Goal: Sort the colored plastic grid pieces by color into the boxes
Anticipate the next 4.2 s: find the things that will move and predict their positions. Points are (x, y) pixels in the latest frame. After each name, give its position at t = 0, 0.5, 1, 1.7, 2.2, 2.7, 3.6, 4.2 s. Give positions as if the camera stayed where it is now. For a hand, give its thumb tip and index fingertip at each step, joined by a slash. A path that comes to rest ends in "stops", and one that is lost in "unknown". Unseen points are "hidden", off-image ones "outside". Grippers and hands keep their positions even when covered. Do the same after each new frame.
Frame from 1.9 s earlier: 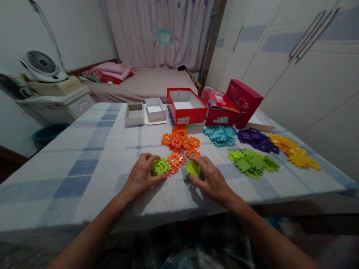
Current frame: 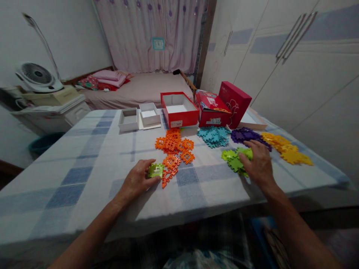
green lattice grid piece: (155, 171) (150, 169) (155, 164) (173, 162) (251, 140) hidden hidden hidden
orange grid piece: (166, 179) (162, 176) (163, 175) (174, 165) stops
left hand: (159, 176)/(156, 162) (155, 170)/(150, 161) (155, 167)/(152, 155) (175, 169)/(173, 157) (168, 153)/(168, 142) (171, 136)/(170, 132) (175, 131)/(174, 137) (173, 131)/(175, 131)
right hand: (240, 152)/(242, 143) (172, 182)/(168, 169) (170, 177)/(165, 168) (182, 164)/(179, 152) (259, 139)/(253, 134) unknown

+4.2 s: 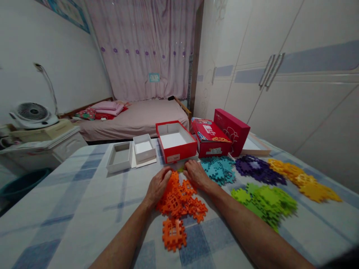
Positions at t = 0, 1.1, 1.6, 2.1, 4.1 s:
green grid piece: (181, 170) (292, 206) hidden hidden hidden
bunch of yellow grid pieces: (304, 181) (304, 181) (304, 181) (298, 177) hidden
right hand: (184, 171)/(184, 170) (299, 207)/(299, 202) (315, 204)/(317, 197) (296, 183)/(312, 179) unknown

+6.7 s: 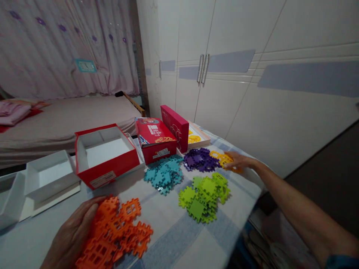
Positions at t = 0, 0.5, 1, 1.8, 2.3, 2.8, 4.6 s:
small bunch of yellow grid pieces: (226, 160) (230, 159) (232, 154) hidden hidden hidden hidden
few yellow grid pieces: (215, 155) (215, 155) (215, 155) (214, 153) (236, 167) (233, 164) hidden
crimson box lid: (175, 127) (175, 127) (175, 127) (175, 127) (175, 127) (175, 127) (189, 129)
right hand: (225, 166)/(222, 155) (226, 161)/(225, 154) (225, 152)/(228, 151) (216, 154)/(214, 153) (237, 163)/(236, 162) (234, 161)/(235, 164) (201, 130)/(202, 130)

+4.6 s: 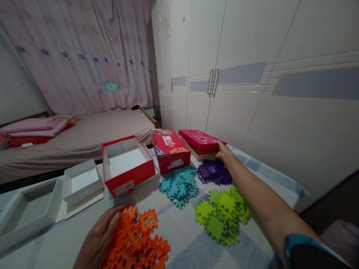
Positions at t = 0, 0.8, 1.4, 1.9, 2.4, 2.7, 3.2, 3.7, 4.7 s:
red printed shoebox with hinged lid: (171, 150) (171, 150) (171, 150) (171, 150) (171, 150) (171, 150) (169, 148) (169, 149) (179, 147)
right hand: (214, 141)/(215, 141) (217, 142)/(219, 140) (214, 145)/(214, 148) unknown

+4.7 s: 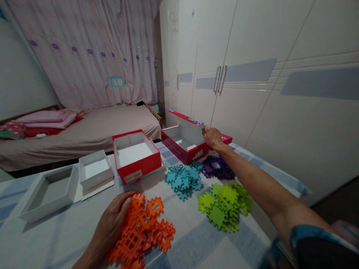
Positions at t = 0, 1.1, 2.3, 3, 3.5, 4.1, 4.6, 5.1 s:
bunch of purple grid pieces: (218, 167) (218, 167) (219, 166) (226, 139) (182, 143) stops
small bunch of purple grid pieces: hidden hidden hidden (211, 163) (211, 163) (211, 161) (214, 160) (205, 128)
right hand: (203, 130)/(202, 129) (219, 154)/(223, 148) (216, 166)/(217, 159) (224, 134)/(225, 134) (200, 128)/(203, 126) (207, 168)/(208, 157) (216, 163)/(213, 159) (201, 133)/(203, 131)

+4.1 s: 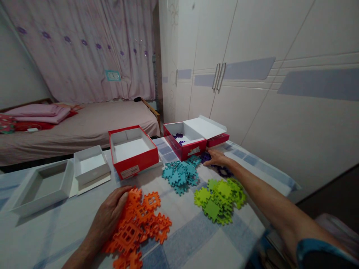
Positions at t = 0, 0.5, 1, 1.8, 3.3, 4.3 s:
small bunch of purple grid pieces: (207, 158) (211, 157) (202, 125) hidden hidden hidden
few purple grid pieces: (224, 171) (224, 171) (224, 171) (222, 169) (217, 160) hidden
right hand: (203, 164)/(205, 154) (212, 160)/(209, 155) (199, 130)/(200, 128) (221, 172)/(221, 166) (216, 164)/(215, 157) (218, 158)/(218, 152)

